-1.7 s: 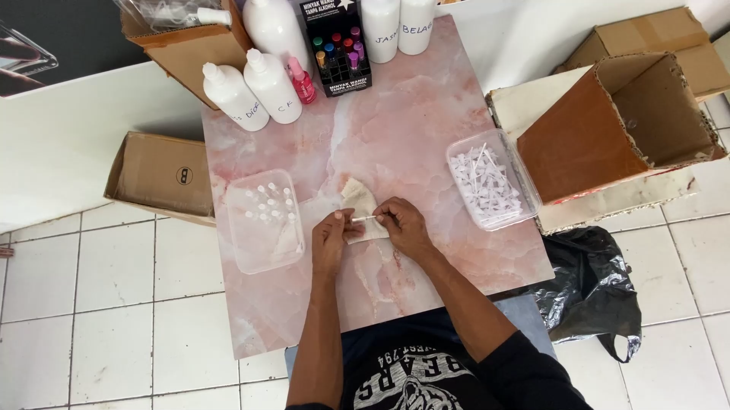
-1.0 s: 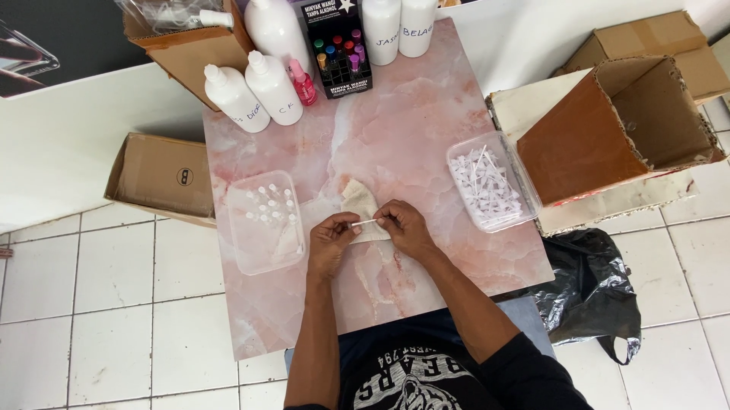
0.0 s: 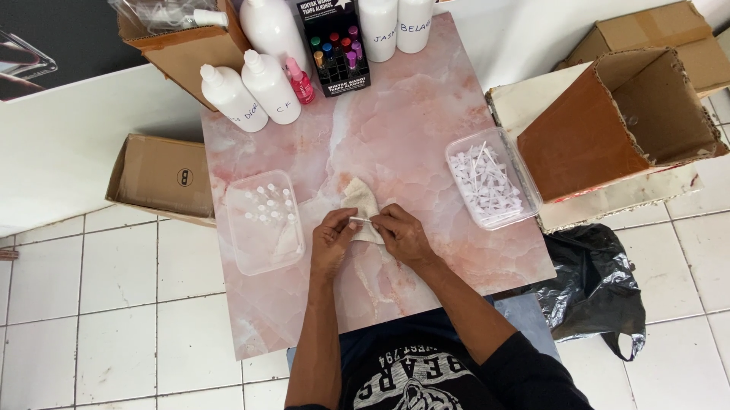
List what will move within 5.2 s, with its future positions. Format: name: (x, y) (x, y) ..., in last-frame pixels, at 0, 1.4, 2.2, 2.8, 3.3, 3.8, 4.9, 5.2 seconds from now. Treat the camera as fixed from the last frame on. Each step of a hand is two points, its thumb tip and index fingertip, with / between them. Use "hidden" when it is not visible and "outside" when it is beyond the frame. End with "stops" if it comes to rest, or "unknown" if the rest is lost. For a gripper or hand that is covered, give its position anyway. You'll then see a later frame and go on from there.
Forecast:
left hand: (357, 221)/(357, 209) (359, 224)/(357, 211) (352, 220)/(354, 214) (358, 222)/(363, 213) (344, 202)/(369, 224) (354, 219)/(360, 209) (348, 214)/(358, 210) (347, 211)/(358, 200)

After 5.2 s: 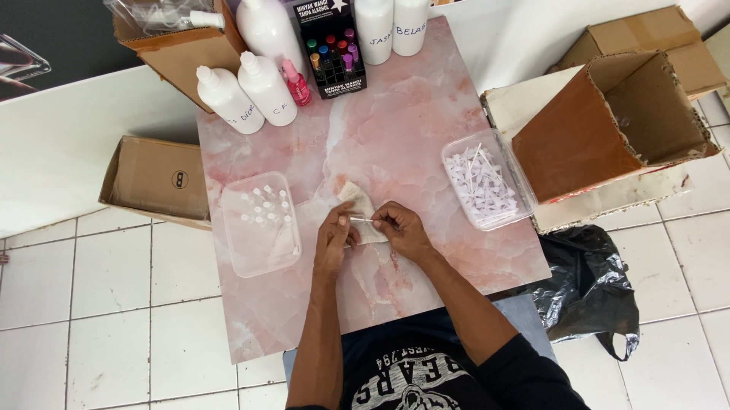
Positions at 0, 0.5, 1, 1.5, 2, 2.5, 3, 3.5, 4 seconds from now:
left hand: (343, 213)/(354, 203) (347, 217)/(356, 217) (355, 226)/(358, 214) (346, 218)/(348, 200) (343, 217)/(353, 214) (355, 228)/(355, 210) (351, 213)/(362, 219) (354, 229)/(356, 212) (344, 215)/(355, 217)

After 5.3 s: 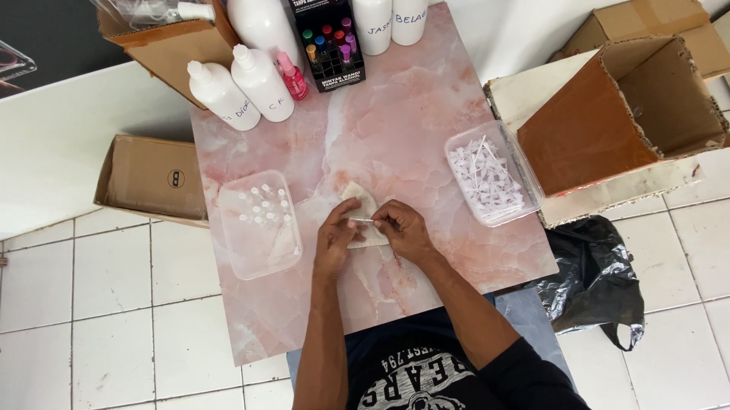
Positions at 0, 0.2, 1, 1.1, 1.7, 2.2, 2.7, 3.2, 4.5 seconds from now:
left hand: (354, 219)/(356, 199) (359, 225)/(363, 211) (357, 225)/(359, 206) (357, 225)/(366, 214) (349, 213)/(362, 217) (358, 226)/(365, 215) (349, 214)/(361, 218) (351, 220)/(359, 210) (346, 223)/(338, 212)

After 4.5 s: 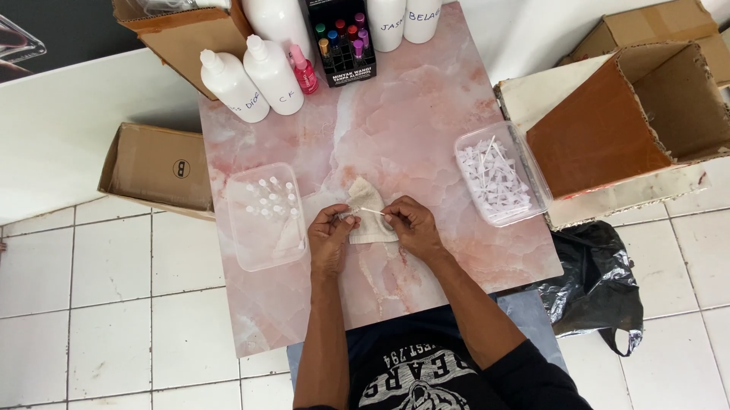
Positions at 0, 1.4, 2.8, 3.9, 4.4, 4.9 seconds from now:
white cotton swab: (376, 212) (384, 191) (419, 188) stops
cream cloth: (367, 207) (367, 207) (414, 173) (395, 178) (380, 190) (357, 210)
small clear glass bottle: (344, 215) (345, 216) (370, 206) (350, 227) stops
left hand: (352, 218)/(345, 207) (356, 214)/(347, 204) (381, 205)/(375, 192) (358, 220)/(351, 211) (357, 218)/(350, 207) (365, 217)/(352, 209)
right hand: (386, 215)/(381, 215) (389, 199)/(388, 197) (412, 191)/(411, 190) (402, 173)/(399, 168) (386, 184)/(387, 181) (362, 202)/(359, 196)

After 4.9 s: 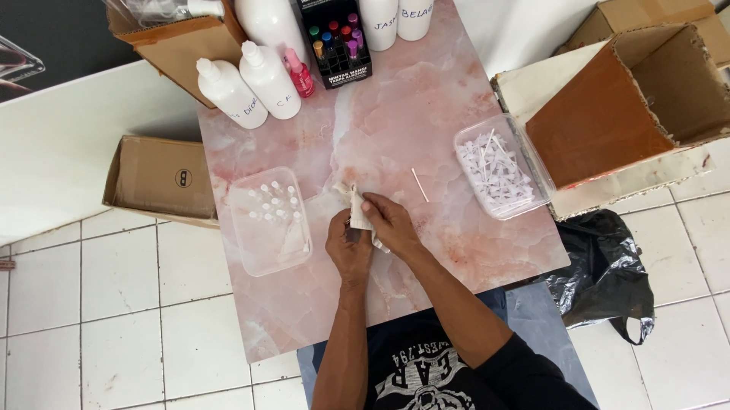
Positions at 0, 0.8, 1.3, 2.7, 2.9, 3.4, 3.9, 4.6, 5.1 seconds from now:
cream cloth: (359, 211) (377, 200) (347, 160) (363, 190) (363, 190) (358, 201) stops
small clear glass bottle: (352, 231) (337, 230) (334, 231) (352, 212) (352, 212) hidden hidden hidden hidden
left hand: (368, 217)/(355, 210) (340, 223)/(326, 213) (339, 224)/(325, 217) (363, 208)/(347, 191) (363, 211)/(345, 191) (364, 227)/(352, 213) (400, 228)/(393, 222) (495, 193)/(489, 186) (496, 200)/(497, 191)
right hand: (364, 203)/(361, 197) (375, 198)/(377, 187) (371, 143)/(361, 141) (374, 222)/(365, 221) (375, 223)/(366, 221) (380, 226)/(373, 223) (417, 223)/(411, 219) (494, 185)/(490, 175) (508, 173)/(506, 167)

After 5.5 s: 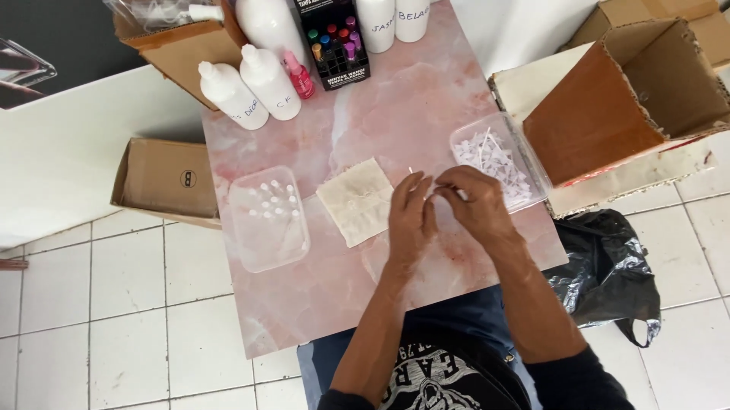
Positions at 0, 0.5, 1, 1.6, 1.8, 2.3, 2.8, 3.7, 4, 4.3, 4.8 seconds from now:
small white plastic bottle insert: (435, 189) (393, 196) (336, 196) (355, 186) (356, 190) (359, 194) (356, 196) (351, 204) stops
left hand: (429, 196)/(430, 176) (389, 200)/(391, 192) (342, 198)/(331, 187) (349, 215)/(336, 205) (363, 211)/(337, 198) (358, 209)/(347, 200) stops
right hand: (438, 187)/(434, 180) (390, 194)/(386, 190) (335, 197)/(331, 190) (356, 187)/(352, 181) (355, 192)/(353, 184) (359, 194)/(356, 187) (357, 195)/(353, 194) (357, 204)/(349, 204) (360, 204)/(348, 206) (373, 201)/(362, 198) (362, 205)/(352, 199)

